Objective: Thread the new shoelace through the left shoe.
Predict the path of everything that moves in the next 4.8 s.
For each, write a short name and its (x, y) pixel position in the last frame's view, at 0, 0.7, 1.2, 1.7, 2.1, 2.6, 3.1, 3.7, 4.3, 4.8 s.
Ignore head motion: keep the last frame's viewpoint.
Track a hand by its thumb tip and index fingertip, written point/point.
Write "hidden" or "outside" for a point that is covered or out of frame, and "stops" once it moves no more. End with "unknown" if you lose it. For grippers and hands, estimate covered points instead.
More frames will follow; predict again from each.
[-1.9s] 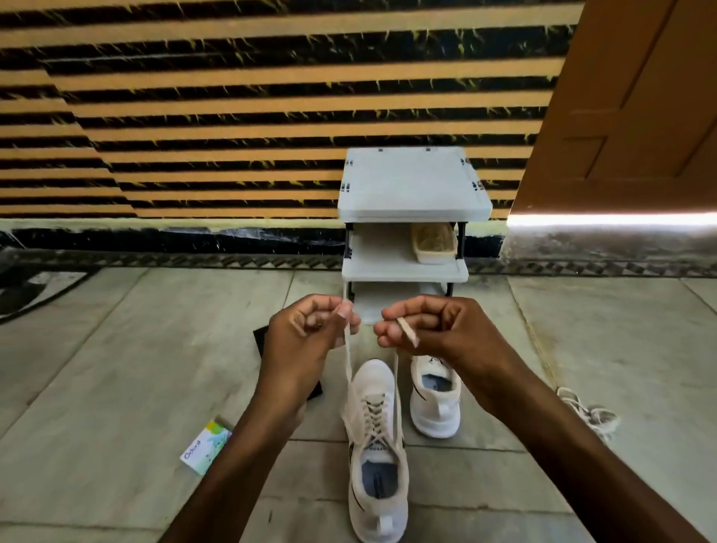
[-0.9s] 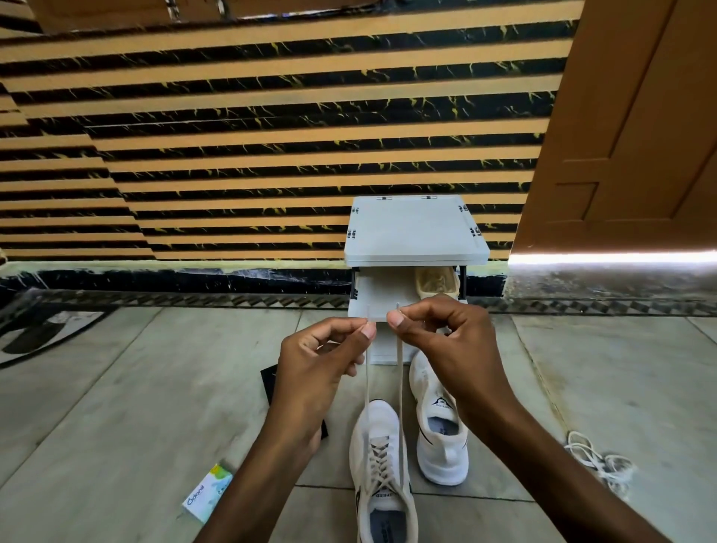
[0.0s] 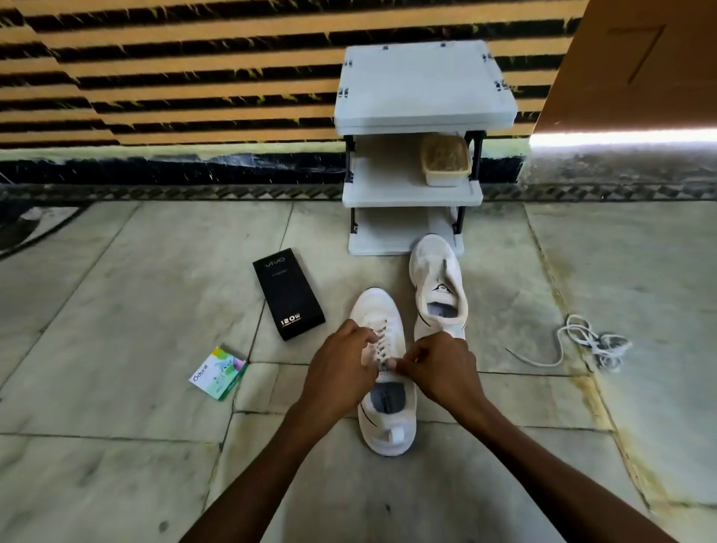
white shoelace: (381, 349) (383, 353) (382, 347) (370, 333) (370, 321) (374, 321) (380, 318) (381, 342) (381, 340) (378, 334)
left hand: (378, 358)/(379, 337) (369, 369)/(366, 346) (351, 331)/(371, 324) (341, 221)/(344, 221) (355, 166)/(356, 162) (371, 178)/(372, 178) (380, 178)/(383, 185) (366, 349)/(352, 348) (383, 337)/(376, 339) (370, 303)/(373, 312)
right hand: (388, 358)/(410, 371) (409, 357)/(424, 370) (417, 339)/(406, 335) (403, 197)/(396, 202) (393, 159)/(388, 155) (396, 152)/(389, 149) (409, 154)/(404, 153) (418, 345)/(433, 374) (394, 336)/(390, 342) (376, 332)/(380, 351)

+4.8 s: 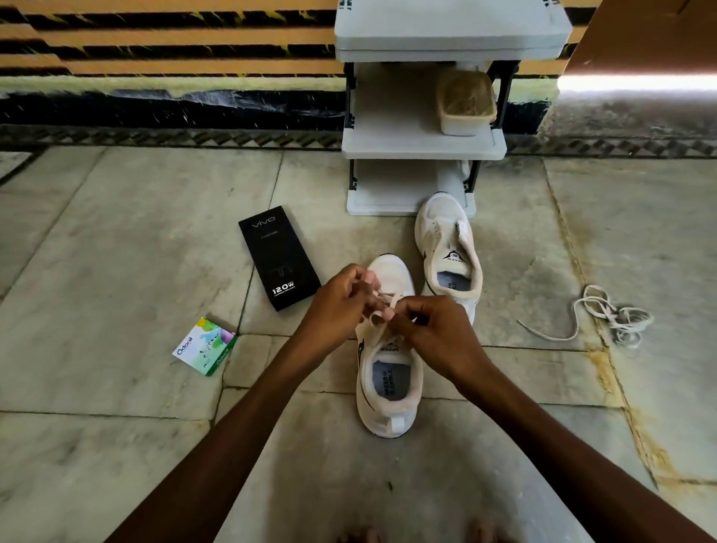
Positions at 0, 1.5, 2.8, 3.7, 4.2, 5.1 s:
white shoelace: (385, 310) (395, 320) (390, 333) (393, 317) stops
left hand: (376, 274)/(380, 285) (394, 311)/(388, 324) (375, 344)/(372, 340) (387, 316)/(389, 303) (395, 322)/(390, 289) (396, 322)/(397, 289)
right hand: (383, 309)/(387, 329) (409, 305)/(406, 324) (419, 344)/(410, 329) (407, 303)/(397, 300) (402, 312)/(390, 313) (405, 318)/(393, 325)

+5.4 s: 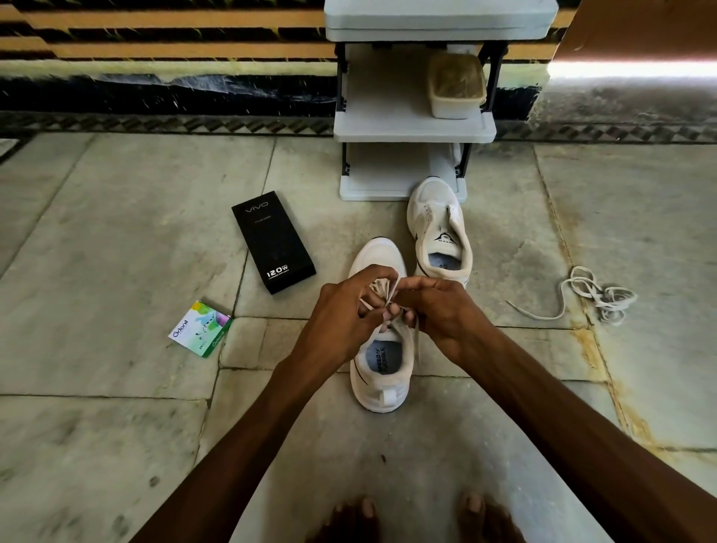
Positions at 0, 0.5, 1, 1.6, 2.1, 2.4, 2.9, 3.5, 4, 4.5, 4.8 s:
white shoelace: (383, 294) (377, 293) (375, 294) (374, 299) (381, 298) (385, 303) (379, 305) (380, 305) (380, 303) (379, 308) (379, 312)
left hand: (393, 306)/(395, 271) (383, 305)/(387, 277) (375, 309)/(374, 273) (381, 304)/(396, 277) (385, 294)/(397, 287) (398, 288)/(388, 310) (354, 293)/(344, 299) (361, 285)/(368, 283) (369, 273)/(377, 284) (356, 272)/(362, 287) (354, 270)/(359, 285)
right hand: (396, 300)/(386, 293) (388, 295)/(401, 275) (385, 310)/(383, 282) (386, 296)/(386, 299) (392, 317)/(385, 316) (393, 317)/(386, 318) (411, 330)/(413, 334) (406, 315)/(404, 307) (411, 292)/(402, 300) (414, 303)/(412, 323) (415, 316)/(416, 338)

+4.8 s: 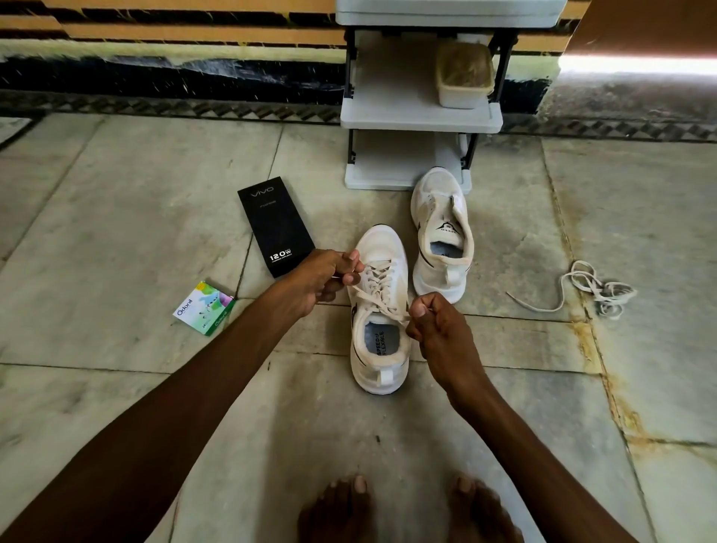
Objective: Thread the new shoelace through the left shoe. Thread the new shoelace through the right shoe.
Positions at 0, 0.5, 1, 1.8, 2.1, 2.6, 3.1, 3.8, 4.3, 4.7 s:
white sneaker (left shoe): (380, 310) (380, 310) (377, 310) (366, 228) (366, 226) (374, 225) stops
white sneaker (right shoe): (443, 233) (443, 233) (443, 233) (443, 233) (443, 233) (443, 233) (451, 303) (454, 328) stops
white shoelace: (379, 298) (378, 297) (378, 297) (366, 203) (366, 200) (381, 208) stops
white shoelace: (595, 289) (595, 289) (595, 289) (595, 289) (595, 289) (595, 289) (595, 289) (598, 289) (572, 293) (565, 295)
left hand: (356, 254)/(360, 269) (360, 255)/(365, 269) (370, 313)/(363, 287) (350, 224)/(351, 210) (355, 225)/(349, 199) (437, 220)/(442, 193) (441, 300)/(448, 267) (462, 284)/(466, 280) (464, 273)/(476, 272) (451, 280)/(438, 269)
right hand: (413, 299)/(413, 321) (418, 305)/(407, 324) (393, 320)/(400, 317) (386, 230)/(387, 230) (380, 226)/(390, 224) (463, 230)/(462, 211) (475, 310)/(473, 284) (527, 297)/(528, 290) (472, 279)/(472, 283) (464, 275)/(461, 281)

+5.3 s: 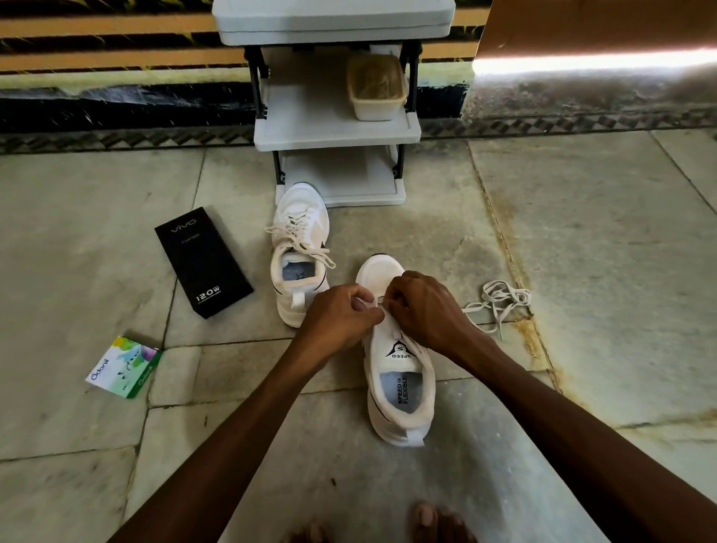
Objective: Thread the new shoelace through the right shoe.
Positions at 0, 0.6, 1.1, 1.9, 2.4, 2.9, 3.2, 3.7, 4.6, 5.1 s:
white shoelace: (497, 300) (503, 300) (436, 292) (432, 321) (436, 291) (416, 276) (405, 292) (418, 275) (428, 283) (424, 282)
left hand: (385, 312)/(379, 301) (388, 282)/(386, 285) (292, 218)/(291, 223) (396, 293)/(400, 294) (392, 288)/(394, 285) (397, 267)/(402, 266) (396, 286)/(402, 290) (363, 263)/(368, 264) (406, 276)/(409, 277) (415, 273)/(414, 272)
right hand: (392, 296)/(390, 301) (390, 286)/(390, 293) (455, 289)/(449, 290) (410, 279)/(408, 288) (458, 275)/(452, 282) (412, 262)/(410, 272) (408, 270)/(402, 281) (463, 276)/(457, 285) (443, 276)/(440, 288) (428, 265)/(420, 277)

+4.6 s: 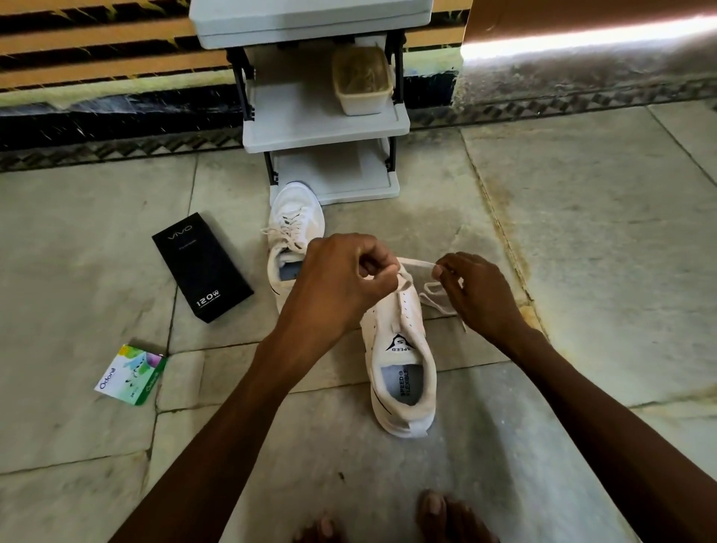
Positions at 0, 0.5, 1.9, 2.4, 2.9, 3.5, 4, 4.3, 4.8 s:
white shoelace: (423, 275) (417, 274) (384, 291) (374, 281) (349, 287) (334, 305) (328, 303) (318, 296) (317, 223)
left hand: (399, 270)/(402, 271) (408, 267)/(407, 266) (381, 277)/(380, 281) (360, 273)/(364, 273) (342, 270)/(346, 271) (353, 264)/(356, 263) (331, 244)/(333, 245) (323, 225)/(318, 236) (244, 184)/(235, 182)
right hand: (439, 267)/(436, 279) (421, 257)/(415, 270) (393, 271)/(388, 276) (430, 273)/(422, 284) (418, 278)/(407, 275) (363, 261)/(357, 255) (341, 254)/(335, 264) (326, 239)/(327, 268) (334, 225)/(330, 265)

